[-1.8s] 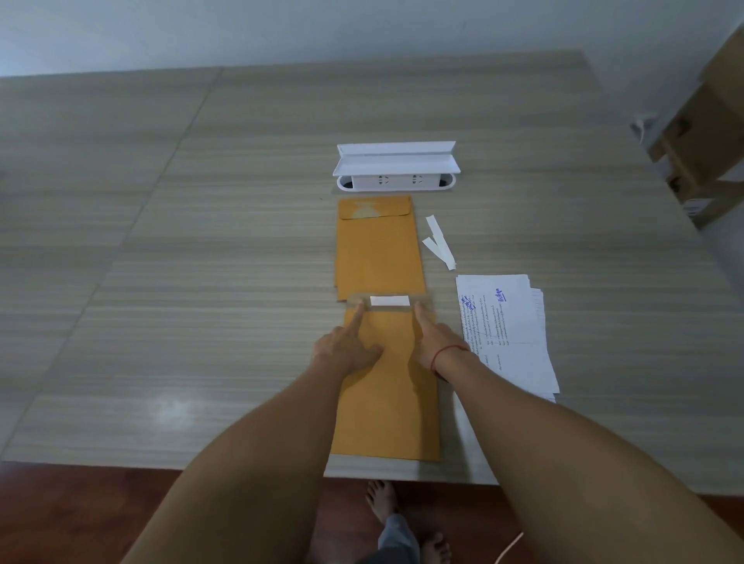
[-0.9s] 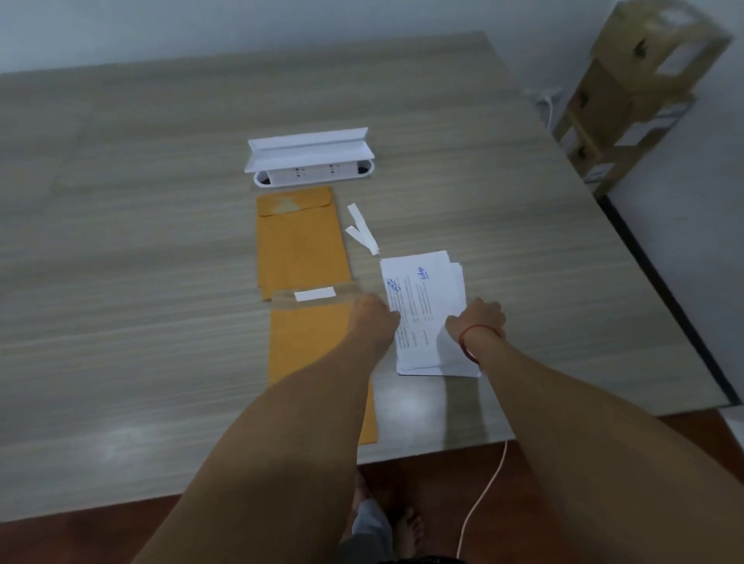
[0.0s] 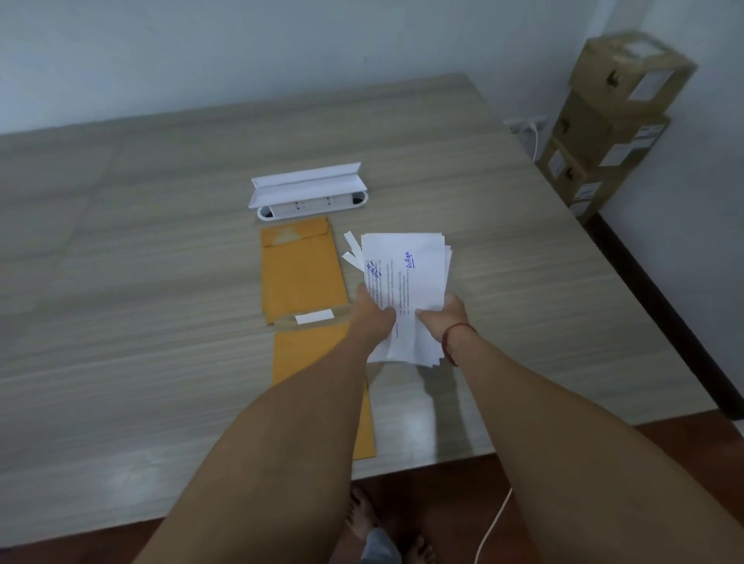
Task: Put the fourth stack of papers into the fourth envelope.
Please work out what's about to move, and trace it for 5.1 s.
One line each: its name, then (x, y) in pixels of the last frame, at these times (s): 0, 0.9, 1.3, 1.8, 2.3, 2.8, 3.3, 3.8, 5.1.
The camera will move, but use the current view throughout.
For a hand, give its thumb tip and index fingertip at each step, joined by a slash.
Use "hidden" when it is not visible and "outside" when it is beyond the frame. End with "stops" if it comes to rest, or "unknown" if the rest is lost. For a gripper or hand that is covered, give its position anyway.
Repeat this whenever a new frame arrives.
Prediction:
orange envelope: (316, 361) (316, 361) (316, 361) (316, 361) (281, 370) (284, 370) (283, 355) (294, 355) (296, 341)
stack of white printed papers: (406, 298) (407, 287) (372, 286) (334, 274) (333, 261) (324, 262) (328, 240) (327, 253) (311, 277)
left hand: (388, 307)/(377, 289) (390, 287)/(378, 276) (352, 282)/(338, 278) (287, 333)/(279, 316) (320, 362)/(304, 328) (321, 359)/(310, 333) (315, 319)/(299, 325) (313, 313)/(309, 321) (311, 295)/(310, 301)
right hand: (422, 312)/(426, 299) (427, 292)/(432, 278) (396, 286)/(401, 276) (360, 285)/(361, 279) (356, 276)/(359, 270) (344, 276)/(347, 270) (345, 262)/(350, 259) (351, 269)/(352, 266) (342, 280)/(344, 283)

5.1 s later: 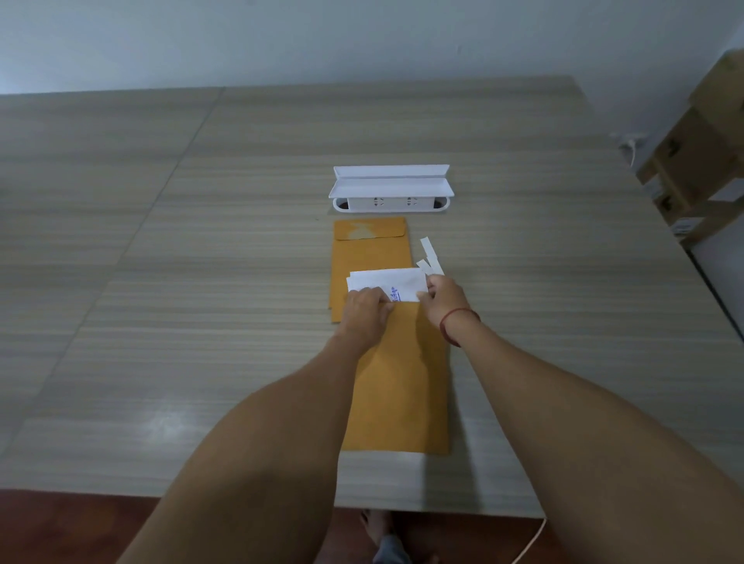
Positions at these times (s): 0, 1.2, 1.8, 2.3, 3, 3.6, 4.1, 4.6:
orange envelope: (398, 374) (382, 384) (380, 412) stops
white adhesive backing strip: (382, 319) (382, 319) (382, 319) (374, 329) (375, 330) (373, 330) (410, 308) (436, 301)
left hand: (386, 304)/(383, 309) (377, 307)/(372, 310) (382, 351)/(346, 310) (384, 357)/(351, 321) (384, 358)/(349, 321) (384, 358)/(349, 321) (384, 358)/(350, 321) (387, 357)/(351, 314)
right hand: (421, 293)/(420, 296) (412, 305)/(418, 321) (407, 335)/(403, 329) (394, 330)/(399, 327) (396, 329)/(399, 326) (391, 326)/(394, 328) (431, 317)/(430, 318) (447, 322)/(441, 315)

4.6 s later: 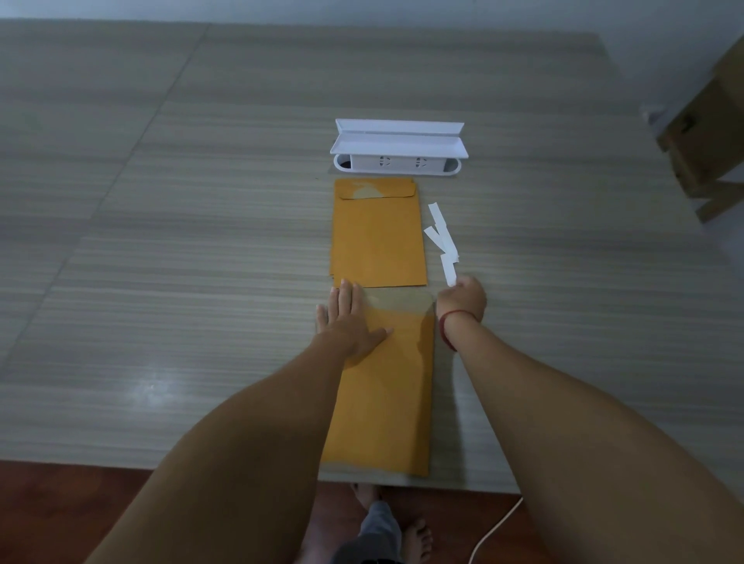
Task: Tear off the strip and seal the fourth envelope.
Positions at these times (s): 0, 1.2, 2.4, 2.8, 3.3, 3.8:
orange envelope: (381, 387) (382, 389) (376, 268) (376, 233) (363, 256) (386, 259)
stack of orange envelopes: (378, 233) (378, 233) (378, 233) (373, 210) (367, 181) (383, 186)
left hand: (391, 328)/(353, 281) (373, 356)/(351, 318) (362, 252)/(325, 253) (363, 218)/(332, 222) (364, 235)/(316, 231) (379, 251)/(332, 236)
right hand: (456, 293)/(450, 286) (419, 362)/(420, 324) (408, 260)/(412, 256) (398, 226)/(403, 223) (377, 238)/(402, 242) (403, 260)/(431, 236)

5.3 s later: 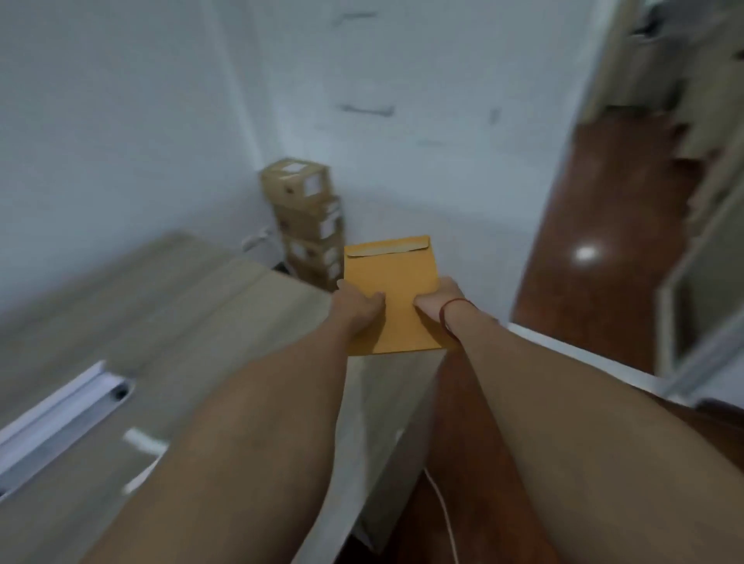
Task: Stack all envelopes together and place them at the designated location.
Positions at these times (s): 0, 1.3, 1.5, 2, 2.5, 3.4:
orange envelope: (395, 295) outside outside outside outside outside
left hand: (385, 286)/(347, 284) outside outside outside outside outside
right hand: (417, 299)/(417, 295) outside unknown

